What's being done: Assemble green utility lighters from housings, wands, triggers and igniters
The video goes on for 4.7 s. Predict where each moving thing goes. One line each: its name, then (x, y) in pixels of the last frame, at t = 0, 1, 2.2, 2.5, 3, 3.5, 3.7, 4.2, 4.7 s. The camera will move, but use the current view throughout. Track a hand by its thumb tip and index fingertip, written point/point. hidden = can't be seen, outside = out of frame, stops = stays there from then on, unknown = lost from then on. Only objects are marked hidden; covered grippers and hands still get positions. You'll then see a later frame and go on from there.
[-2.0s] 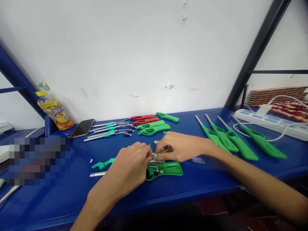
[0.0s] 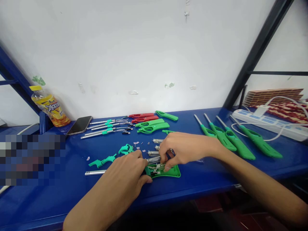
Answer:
green housing cover half: (167, 132) (167, 132) (183, 137) (183, 137) (181, 138) (174, 139) (169, 152) (163, 153) (158, 165)
left hand: (147, 176)/(148, 173) (143, 177)/(153, 169) (121, 152)/(123, 148) (125, 153)/(125, 148) (125, 149)/(127, 149) (128, 146)/(132, 141) (139, 149)/(144, 134) (135, 148)/(138, 150) (132, 165)/(137, 166)
right hand: (163, 174)/(167, 168) (162, 174)/(168, 171) (173, 138)/(176, 138) (174, 139)/(174, 139) (172, 140)/(172, 139) (165, 129)/(166, 134) (161, 141)/(162, 147) (167, 163)/(150, 150) (164, 180)/(151, 163)

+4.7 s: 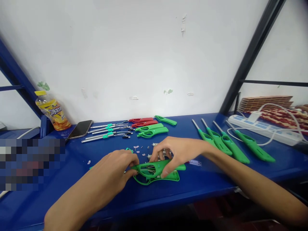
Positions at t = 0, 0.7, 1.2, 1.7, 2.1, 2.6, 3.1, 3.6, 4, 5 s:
green housing cover half: (158, 168) (155, 173) (156, 177) (156, 174) stops
left hand: (133, 168)/(138, 170) (127, 174)/(133, 175) (126, 177)/(133, 179) (128, 176)/(134, 179) (129, 176)/(133, 178) (130, 177)/(133, 178) (130, 177)/(133, 178) (130, 176)/(134, 178) (130, 177)/(134, 177) (121, 177)/(136, 176)
right hand: (164, 182)/(152, 166) (156, 189)/(151, 172) (157, 197)/(152, 176) (158, 189)/(158, 171) (157, 185)/(153, 164) (157, 158)/(152, 160) (160, 182)/(158, 171) (159, 183)/(156, 172) (159, 184)/(159, 171) (159, 183)/(163, 171)

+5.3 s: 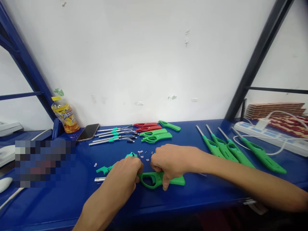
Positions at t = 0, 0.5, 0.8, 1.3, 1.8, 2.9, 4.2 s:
green utility lighter body with metal wand: (158, 182) (160, 175) (153, 145) (151, 137) (153, 136) (153, 139) (158, 138)
green housing cover half: (160, 179) (162, 173) (156, 143) (154, 133) (155, 133) (156, 138) (161, 136)
left hand: (129, 176)/(139, 178) (131, 171)/(140, 169) (127, 150)/(130, 137) (132, 142)/(137, 140) (130, 138)/(139, 134) (132, 141)/(141, 141) (139, 147)/(141, 154)
right hand: (165, 193)/(167, 177) (170, 187)/(169, 172) (162, 156)/(161, 150) (155, 144)/(171, 141) (154, 144)/(174, 140) (149, 149)/(166, 145) (159, 141)/(172, 143)

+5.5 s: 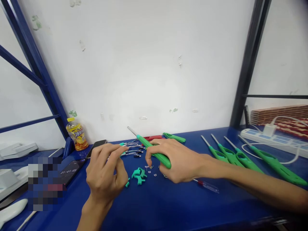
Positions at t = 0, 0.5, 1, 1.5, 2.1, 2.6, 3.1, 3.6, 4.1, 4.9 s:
green utility lighter body with metal wand: (154, 152) (154, 151) (151, 153) (151, 149) (152, 148) (148, 153) (135, 149) (117, 146) (87, 145) (91, 145)
green housing cover half: (157, 155) (157, 154) (154, 157) (154, 153) (155, 152) (151, 157) (138, 149) (121, 147) (90, 144) (94, 145)
left hand: (117, 153)/(129, 151) (119, 153)/(131, 154) (122, 151)/(131, 155) (125, 151)/(133, 156) (138, 146)/(146, 140) (146, 145)/(148, 141) (127, 143)/(130, 143) (113, 143)/(114, 142) (80, 141)/(85, 139) (81, 139)/(89, 137)
right hand: (163, 168)/(152, 167) (166, 171)/(155, 167) (157, 170)/(148, 167) (157, 167)/(149, 163) (153, 163)/(146, 157) (150, 170)/(139, 163) (151, 159)/(136, 147) (152, 159)/(139, 151) (150, 161)/(145, 161) (151, 159)/(146, 161)

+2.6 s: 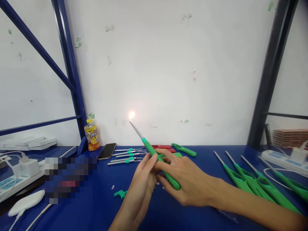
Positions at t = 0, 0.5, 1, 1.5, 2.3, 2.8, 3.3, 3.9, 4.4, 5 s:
green utility lighter body with metal wand: (160, 162) (148, 155) (130, 150) (103, 145) (106, 146) (143, 156) (159, 169) (160, 171) (166, 179) (167, 184)
green housing cover half: (163, 166) (151, 156) (133, 151) (106, 145) (109, 147) (146, 158) (161, 174) (161, 177) (167, 186) (168, 189)
left hand: (160, 153)/(160, 149) (139, 149)/(142, 149) (127, 147)/(128, 146) (98, 141)/(102, 140) (99, 139)/(106, 139) (142, 148)/(139, 151) (167, 164)/(161, 152) (168, 166)/(162, 155) (179, 183)/(171, 168) (180, 195)/(171, 175)
right hand: (162, 179)/(151, 170) (163, 168)/(149, 154) (164, 168)/(152, 158) (162, 170)/(156, 169) (162, 169)/(157, 170) (167, 160)/(161, 164) (162, 176)/(168, 185) (162, 178)/(176, 187) (169, 170)/(182, 178) (162, 170)/(177, 180)

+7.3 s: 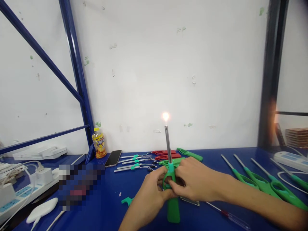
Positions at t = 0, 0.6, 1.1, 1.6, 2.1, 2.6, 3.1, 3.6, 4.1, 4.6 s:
green utility lighter body with metal wand: (172, 189) (172, 188) (170, 194) (171, 191) (164, 173) (164, 174) (167, 175) stops
green housing cover half: (173, 195) (173, 194) (171, 202) (173, 199) (167, 177) (167, 178) (169, 179) stops
left hand: (183, 192)/(174, 185) (184, 191)/(175, 185) (177, 196)/(174, 187) (182, 191)/(175, 176) (163, 162)/(160, 164) (165, 163)/(161, 155) (171, 168)/(168, 159) (169, 166)/(165, 157) (170, 166)/(167, 159) unknown
right hand: (171, 182)/(186, 187) (172, 182)/(186, 187) (170, 180)/(187, 187) (167, 176)/(183, 188) (165, 166)/(183, 181) (162, 179)/(170, 184) (164, 184)/(172, 189) (163, 192)/(171, 186) (164, 192)/(175, 190) (164, 191)/(176, 189)

